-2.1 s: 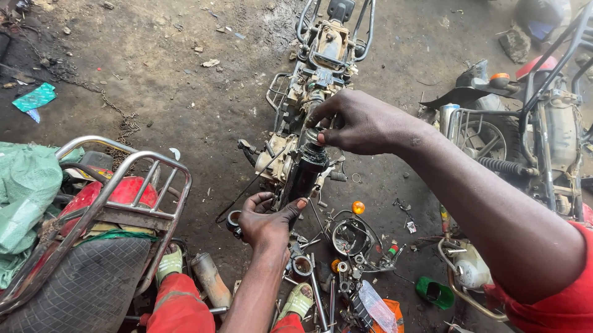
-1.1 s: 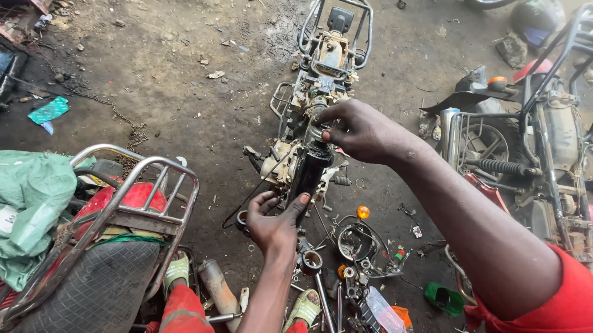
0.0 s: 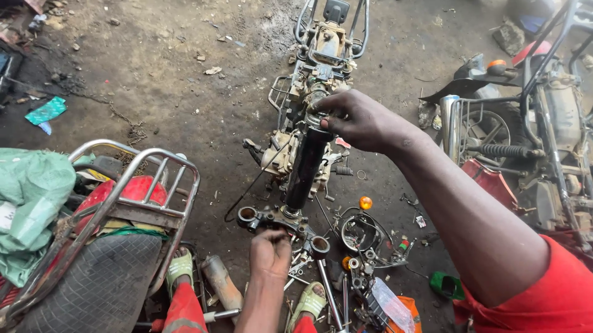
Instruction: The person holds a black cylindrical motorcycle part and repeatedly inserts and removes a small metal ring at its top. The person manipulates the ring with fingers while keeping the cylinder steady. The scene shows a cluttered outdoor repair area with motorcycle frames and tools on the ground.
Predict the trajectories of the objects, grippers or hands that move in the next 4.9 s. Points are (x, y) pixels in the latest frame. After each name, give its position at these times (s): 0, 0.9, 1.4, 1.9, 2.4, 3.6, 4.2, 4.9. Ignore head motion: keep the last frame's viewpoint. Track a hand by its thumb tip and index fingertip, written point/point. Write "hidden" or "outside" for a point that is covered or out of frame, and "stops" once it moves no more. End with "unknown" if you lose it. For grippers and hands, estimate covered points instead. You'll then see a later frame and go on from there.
steering stem triple clamp: (284, 225) (278, 225) (287, 227) (288, 226) (287, 227) (300, 228) (301, 230) (292, 233)
left hand: (282, 235)/(274, 227) (273, 218)/(277, 216) (297, 219)/(269, 225) (301, 221)/(282, 214) (303, 232)/(283, 217) (289, 245)/(291, 230) (294, 236)/(293, 225) (283, 228)/(279, 222)
right hand: (322, 123)/(308, 109) (318, 127)/(303, 113) (293, 113)/(317, 123) (310, 117)/(311, 121) (313, 124)/(305, 119) (307, 122)/(320, 134) (298, 121)/(304, 114) (309, 124)/(302, 108)

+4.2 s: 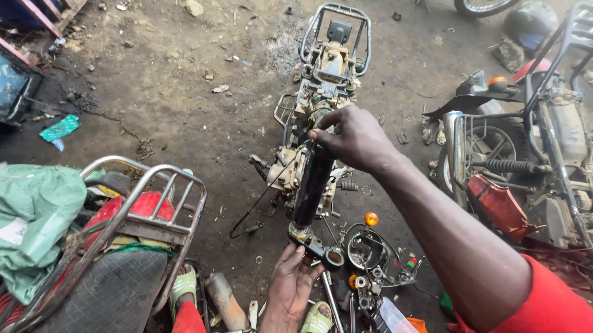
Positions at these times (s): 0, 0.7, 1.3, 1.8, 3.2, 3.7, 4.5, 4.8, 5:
left hand: (303, 251)/(303, 240) (293, 242)/(288, 236) (284, 236)/(287, 236) (286, 237)/(293, 236) (271, 236)/(273, 235) (271, 235)/(269, 235) (261, 239)/(268, 237) (266, 222)/(269, 226) (278, 212)/(280, 215)
right hand: (309, 137)/(314, 131) (320, 140)/(313, 125) (321, 140)/(327, 145) (320, 138)/(337, 140) (328, 141)/(342, 142) (323, 138)/(320, 131) (308, 125)/(329, 120) (336, 140)/(321, 127) (337, 134)/(325, 124)

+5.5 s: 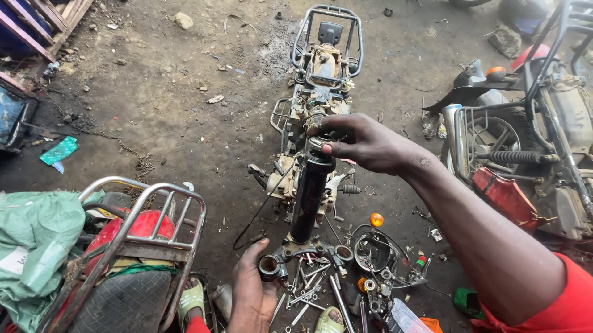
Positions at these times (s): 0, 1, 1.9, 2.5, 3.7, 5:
left hand: (267, 240)/(263, 244) (289, 273)/(257, 240) (292, 265)/(270, 251) (295, 264)/(272, 252) (292, 271)/(249, 255) (288, 271)/(250, 253)
right hand: (320, 150)/(306, 138) (320, 150)/(315, 138) (322, 147)/(312, 140) (307, 147)/(331, 141) (315, 141)/(305, 137) (316, 150)/(315, 136)

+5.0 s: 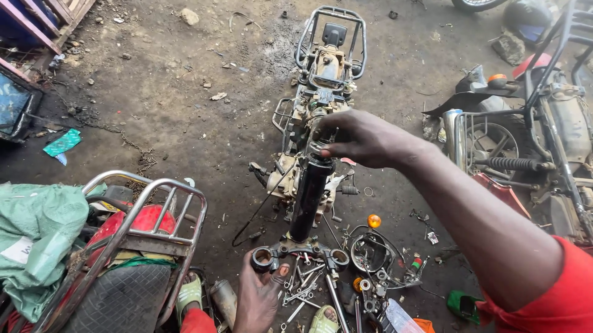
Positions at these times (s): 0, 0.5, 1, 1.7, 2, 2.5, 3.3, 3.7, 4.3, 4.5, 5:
left hand: (287, 268)/(251, 250) (288, 267)/(256, 247) (289, 263)/(268, 247) (286, 265)/(258, 248) (284, 262)/(264, 250) (283, 273)/(251, 251) (284, 267)/(266, 256) (291, 267)/(272, 256) (346, 144)/(329, 135) (343, 142)/(330, 123) (338, 147)/(318, 137)
right hand: (318, 153)/(318, 140) (330, 149)/(316, 139) (321, 152)/(311, 141) (326, 154)/(325, 143) (293, 139)/(329, 145) (308, 158)/(329, 147) (351, 124)/(339, 162) (365, 237)/(339, 223) (341, 241)/(334, 243) (340, 238)/(336, 239) (344, 239)/(340, 239)

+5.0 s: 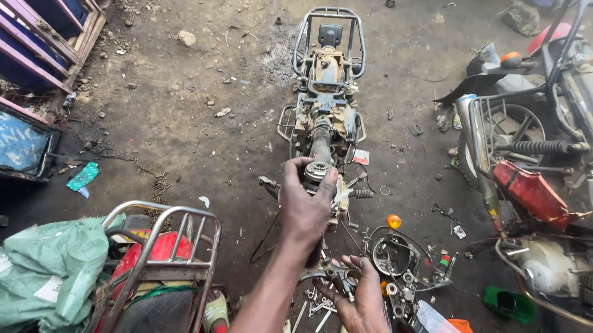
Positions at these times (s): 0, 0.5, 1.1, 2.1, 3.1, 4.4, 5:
steering stem triple clamp: (320, 274) (315, 275) (317, 275) (316, 287) (319, 283) (322, 280) (323, 280)
left hand: (336, 171)/(314, 160) (313, 165)/(318, 154) (295, 165)/(302, 149) (338, 185)/(315, 174) (327, 185)/(302, 168) (304, 179)/(296, 166) (301, 176)/(299, 160)
right hand: (357, 259)/(353, 259) (351, 261)/(350, 262) (350, 264)/(348, 264) (359, 268)/(354, 268) (352, 273)/(347, 267) stops

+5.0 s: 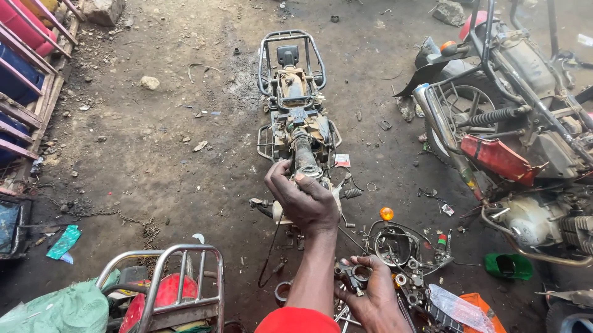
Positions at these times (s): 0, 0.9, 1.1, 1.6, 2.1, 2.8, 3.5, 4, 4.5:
steering stem triple clamp: (335, 276) (342, 275) (342, 274) (340, 275) (342, 274) (341, 273) (337, 276) (329, 274) (319, 274)
left hand: (294, 176)/(289, 164) (310, 174)/(290, 164) (298, 175)/(288, 164) (292, 176)/(284, 165) (305, 175)/(290, 168) (303, 176)/(286, 165) (293, 179)/(289, 171) (300, 177)/(307, 166) (311, 179)/(310, 165)

